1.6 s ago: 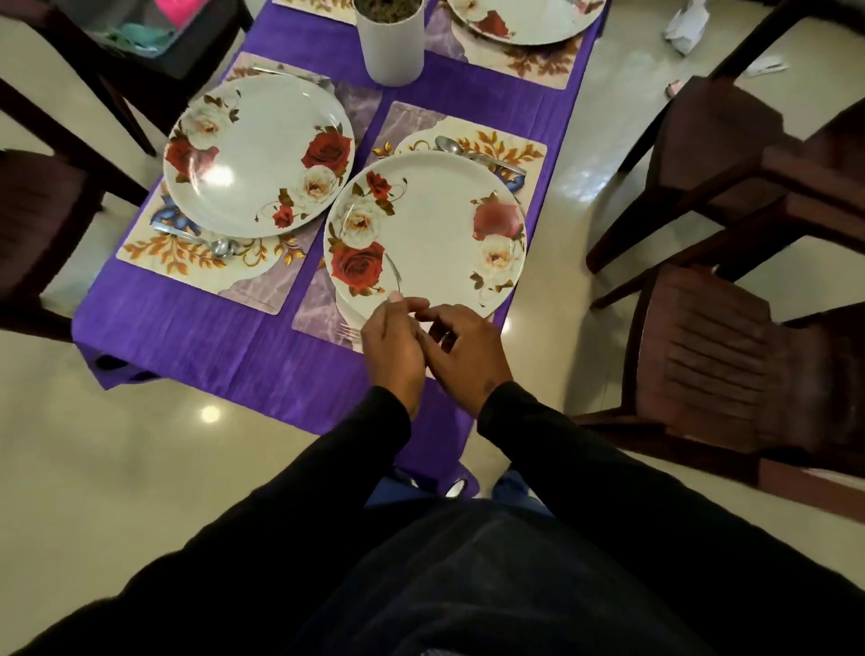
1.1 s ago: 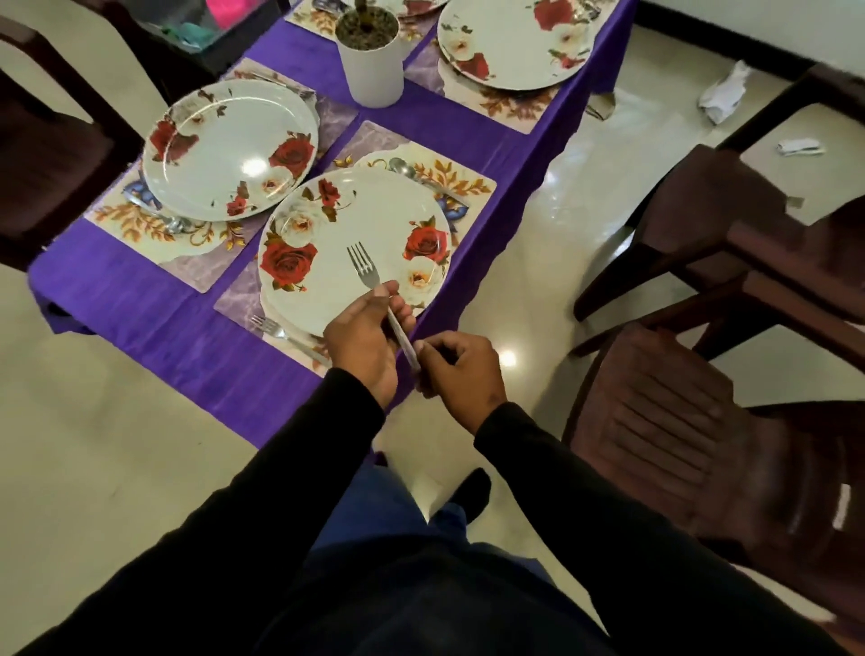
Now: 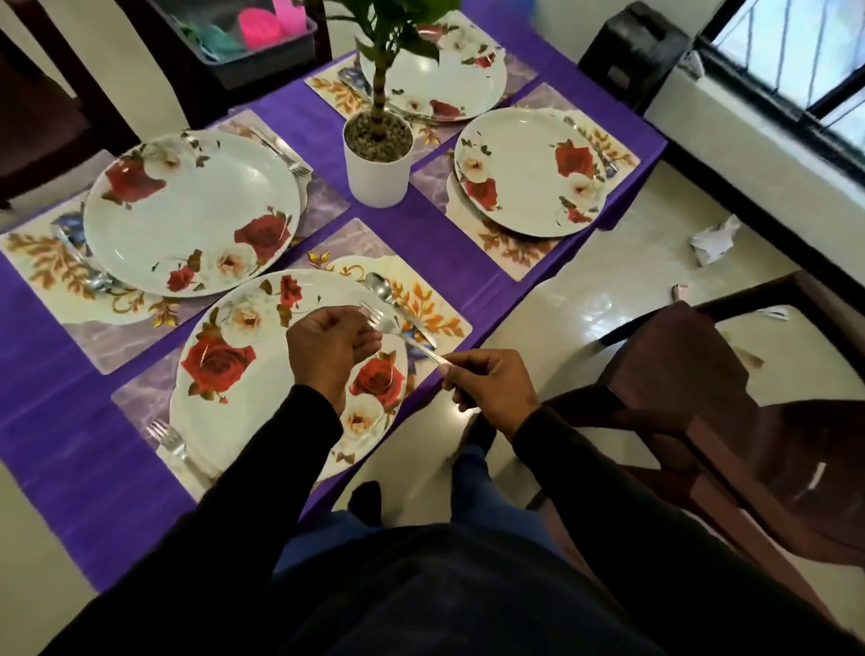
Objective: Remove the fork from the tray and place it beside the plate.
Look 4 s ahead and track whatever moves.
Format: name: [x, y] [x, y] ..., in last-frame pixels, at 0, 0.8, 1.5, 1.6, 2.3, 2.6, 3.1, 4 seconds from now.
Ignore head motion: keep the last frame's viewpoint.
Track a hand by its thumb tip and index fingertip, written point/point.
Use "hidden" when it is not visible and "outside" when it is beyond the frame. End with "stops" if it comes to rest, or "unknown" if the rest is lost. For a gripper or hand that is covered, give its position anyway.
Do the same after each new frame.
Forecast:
silver fork: [406, 338] [482, 236] [476, 230] [475, 230] [476, 231] [476, 223] stops
left hand: [365, 316]/[367, 315] [447, 205]/[442, 206] [448, 208]/[443, 208] [447, 209]/[443, 208] [448, 203]/[442, 208] [472, 191]/[472, 202] [535, 174]/[535, 186] [676, 99]/[681, 106]
right hand: [443, 364]/[436, 361] [517, 256]/[512, 261] [507, 253]/[508, 261] [505, 253]/[507, 262] [505, 254]/[506, 259] [524, 225]/[524, 231] [592, 176]/[597, 185] [669, 90]/[673, 100]

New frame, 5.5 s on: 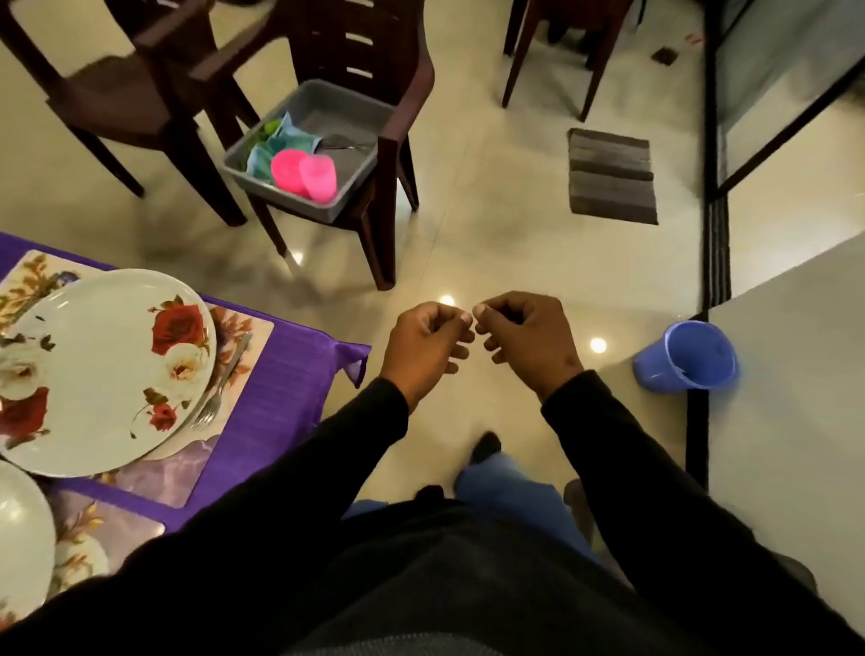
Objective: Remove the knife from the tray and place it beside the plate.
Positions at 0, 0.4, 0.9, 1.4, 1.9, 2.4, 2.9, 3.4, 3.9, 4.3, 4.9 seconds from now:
silver table knife: hidden [348, 139] [348, 139] [337, 124] [349, 157] [344, 160] [346, 160] [346, 152] [331, 105] [269, 52] [197, 123]
silver table knife: hidden hidden hidden hidden hidden hidden hidden hidden hidden [286, 35] [230, 115]
left hand: [465, 312]/[468, 322] [404, 169]/[412, 181] [327, 95]/[336, 101] [326, 117]/[332, 123] [343, 143]/[343, 137] [341, 141]/[346, 141] [341, 145]/[347, 149] [342, 141]/[347, 143] [318, 82]/[325, 84] [269, 25]/[278, 28] [184, 100]/[200, 103]
right hand: [480, 308]/[474, 320] [411, 176]/[413, 181] [337, 78]/[339, 85] [334, 117]/[340, 116] [351, 152]/[356, 143] [344, 153]/[351, 153] [344, 150]/[348, 153] [344, 145]/[348, 147] [328, 87]/[324, 90] [274, 26]/[267, 28] [202, 89]/[230, 100]

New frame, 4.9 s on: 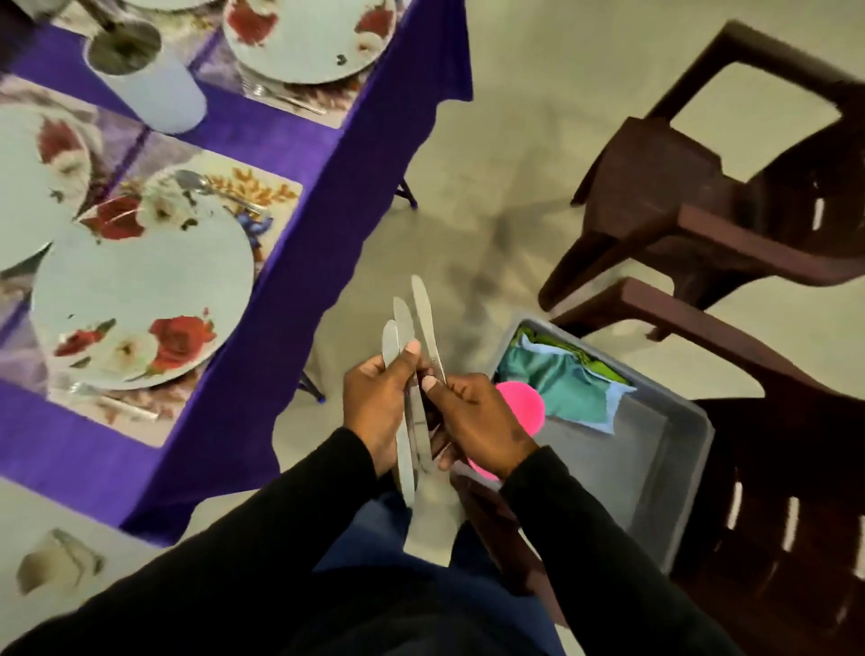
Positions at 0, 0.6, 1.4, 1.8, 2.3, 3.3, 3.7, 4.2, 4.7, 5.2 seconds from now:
silver table knife: [432, 345] [307, 299] [268, 185] [235, 156] [243, 167] [227, 174] stops
silver table knife: hidden hidden hidden hidden hidden hidden hidden hidden [253, 109] [301, 53]
silver table knife: hidden hidden hidden hidden hidden hidden hidden hidden [263, 133] [313, 83]
silver table knife: [400, 410] [277, 370] [222, 274] [224, 234] [198, 220] [204, 226] [203, 225] [199, 202] [260, 141] [316, 90]
left hand: [417, 345]/[429, 362] [279, 300]/[290, 321] [207, 223]/[245, 234] [210, 195]/[233, 199] [172, 185]/[199, 184] [174, 190]/[205, 192] [177, 188]/[203, 188] [183, 174]/[196, 166] [255, 108]/[265, 112] [296, 62]/[305, 70]
right hand: [424, 375]/[413, 414] [337, 323]/[332, 355] [284, 192]/[277, 209] [259, 158]/[245, 156] [253, 175]/[255, 166] [250, 187]/[251, 181] [247, 186]/[246, 179] [180, 164]/[191, 181] [250, 109]/[261, 120] [305, 62]/[310, 63]

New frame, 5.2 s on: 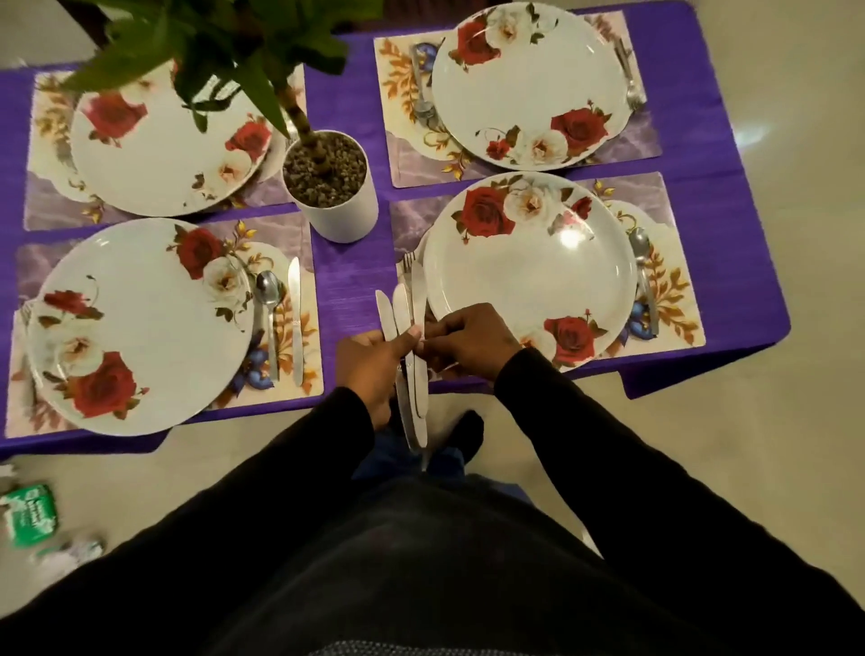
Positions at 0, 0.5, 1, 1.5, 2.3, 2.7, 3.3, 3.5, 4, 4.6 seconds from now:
silver table knife: [419, 338] [545, 284] [666, 282] [672, 284] [667, 275] stops
silver table knife: [406, 360] [498, 332] [581, 304] [616, 309] [648, 281] [678, 287] outside outside outside outside
silver table knife: [399, 368] [484, 333] [567, 305] [605, 315] [624, 294] [653, 294] outside outside outside outside
left hand: [417, 328]/[418, 338] [514, 303]/[510, 311] [599, 273]/[588, 285] [630, 274]/[622, 287] [651, 249]/[642, 260] [674, 258]/[671, 263] outside outside outside outside
right hand: [415, 344]/[420, 347] [544, 295]/[539, 299] [667, 275]/[663, 276] [677, 280]/[674, 282] [666, 225]/[651, 253] [686, 277]/[685, 277] outside outside outside outside

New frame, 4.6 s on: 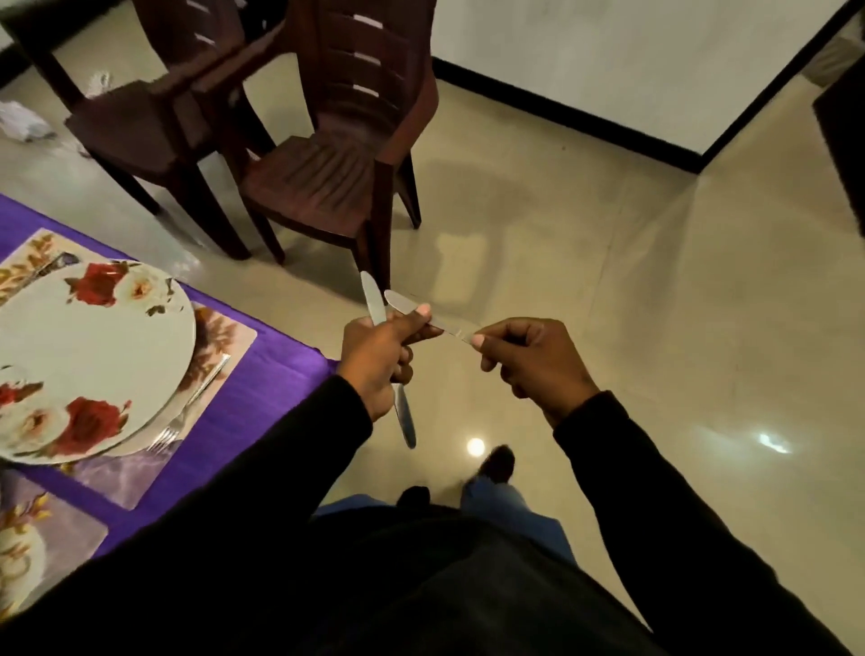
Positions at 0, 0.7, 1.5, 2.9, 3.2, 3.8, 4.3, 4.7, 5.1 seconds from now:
silver table knife: [446, 326] [332, 176] [86, 219] outside outside outside outside outside outside
silver table knife: [389, 360] [319, 231] [120, 255] [45, 262] [49, 260] [43, 263] [55, 266] [55, 265] [41, 262]
left hand: [427, 310]/[423, 322] [313, 180]/[320, 191] [71, 227]/[93, 222] outside/[3, 251] outside/[4, 253] outside outside/[13, 268] outside/[13, 263] outside
right hand: [478, 339]/[475, 345] [362, 158]/[361, 167] [116, 199]/[103, 206] [2, 272]/[22, 270] [10, 279]/[24, 274] [16, 277]/outside [10, 285]/outside outside outside

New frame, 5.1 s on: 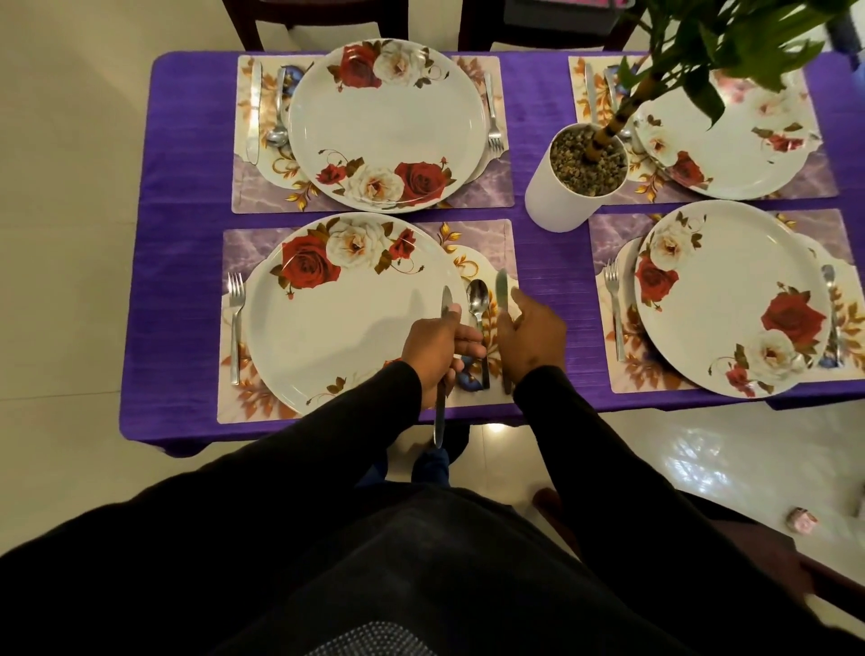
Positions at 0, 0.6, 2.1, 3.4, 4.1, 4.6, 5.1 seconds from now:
silver table knife: [442, 368] [447, 319] [533, 302] [500, 318] [502, 318] [629, 291] [627, 305]
left hand: [452, 308]/[481, 339] [449, 255]/[485, 280] [505, 334]/[496, 321] [485, 320]/[463, 331] [481, 314]/[458, 324] [607, 340]/[602, 298] [619, 342]/[615, 297]
right hand: [508, 301]/[512, 289] [449, 332]/[447, 320] [542, 333]/[548, 324] [500, 354]/[492, 298] [500, 351]/[494, 296] [626, 312]/[621, 281] [636, 322]/[621, 291]

